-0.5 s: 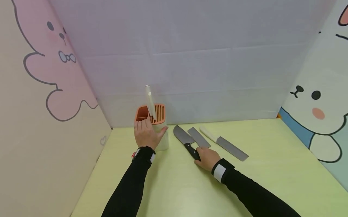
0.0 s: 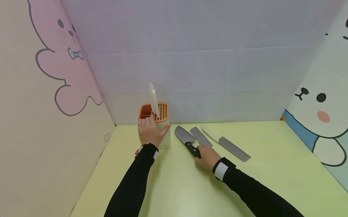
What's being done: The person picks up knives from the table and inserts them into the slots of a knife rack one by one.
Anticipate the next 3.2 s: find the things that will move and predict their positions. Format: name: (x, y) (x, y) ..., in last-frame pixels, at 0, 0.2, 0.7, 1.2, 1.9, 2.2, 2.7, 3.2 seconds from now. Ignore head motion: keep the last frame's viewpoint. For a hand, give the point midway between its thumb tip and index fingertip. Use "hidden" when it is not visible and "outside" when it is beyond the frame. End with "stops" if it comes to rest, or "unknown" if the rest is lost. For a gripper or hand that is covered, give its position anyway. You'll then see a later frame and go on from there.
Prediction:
black-handled knife: (189, 144) (191, 143) (193, 136) (192, 133) (193, 129) (199, 111) (186, 80) (178, 82)
right hand: (196, 154) (197, 151) (201, 138) (201, 132) (200, 126) (205, 104) (191, 68) (182, 69)

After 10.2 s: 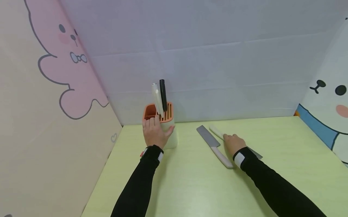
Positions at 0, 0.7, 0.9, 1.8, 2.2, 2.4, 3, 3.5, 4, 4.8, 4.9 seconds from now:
cream-handled knife: (233, 142) (234, 142) (234, 142) (226, 134) (220, 124) (214, 118) (194, 104) (175, 92) (165, 89) (165, 96) (165, 97)
right hand: (227, 140) (227, 140) (229, 141) (220, 130) (214, 120) (210, 113) (192, 97) (175, 85) (165, 81) (163, 86) (164, 87)

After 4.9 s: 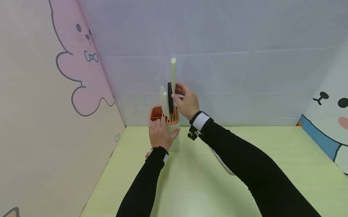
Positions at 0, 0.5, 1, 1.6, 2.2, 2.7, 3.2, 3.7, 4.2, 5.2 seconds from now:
cream-handled knife: (174, 99) (173, 106) (174, 110) (174, 113) stops
right hand: (173, 90) (172, 97) (172, 104) (172, 110) (173, 111) (174, 112) (198, 122) (224, 156) (224, 163) (226, 164)

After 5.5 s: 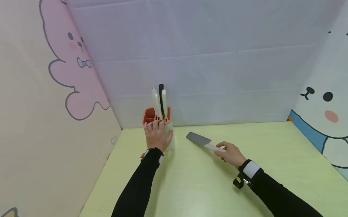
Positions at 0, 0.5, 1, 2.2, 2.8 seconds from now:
knife with a pale gray handle: (206, 144) (206, 141) (211, 147) (210, 139) (205, 117)
left hand: (167, 126) (177, 133) (196, 150) (196, 155) (184, 148)
right hand: (215, 151) (215, 143) (221, 140) (208, 134) (203, 114)

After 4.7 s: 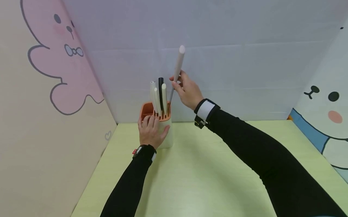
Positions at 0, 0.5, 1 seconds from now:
knife with a pale gray handle: (175, 83) (173, 89) (172, 95)
right hand: (172, 79) (170, 85) (169, 90)

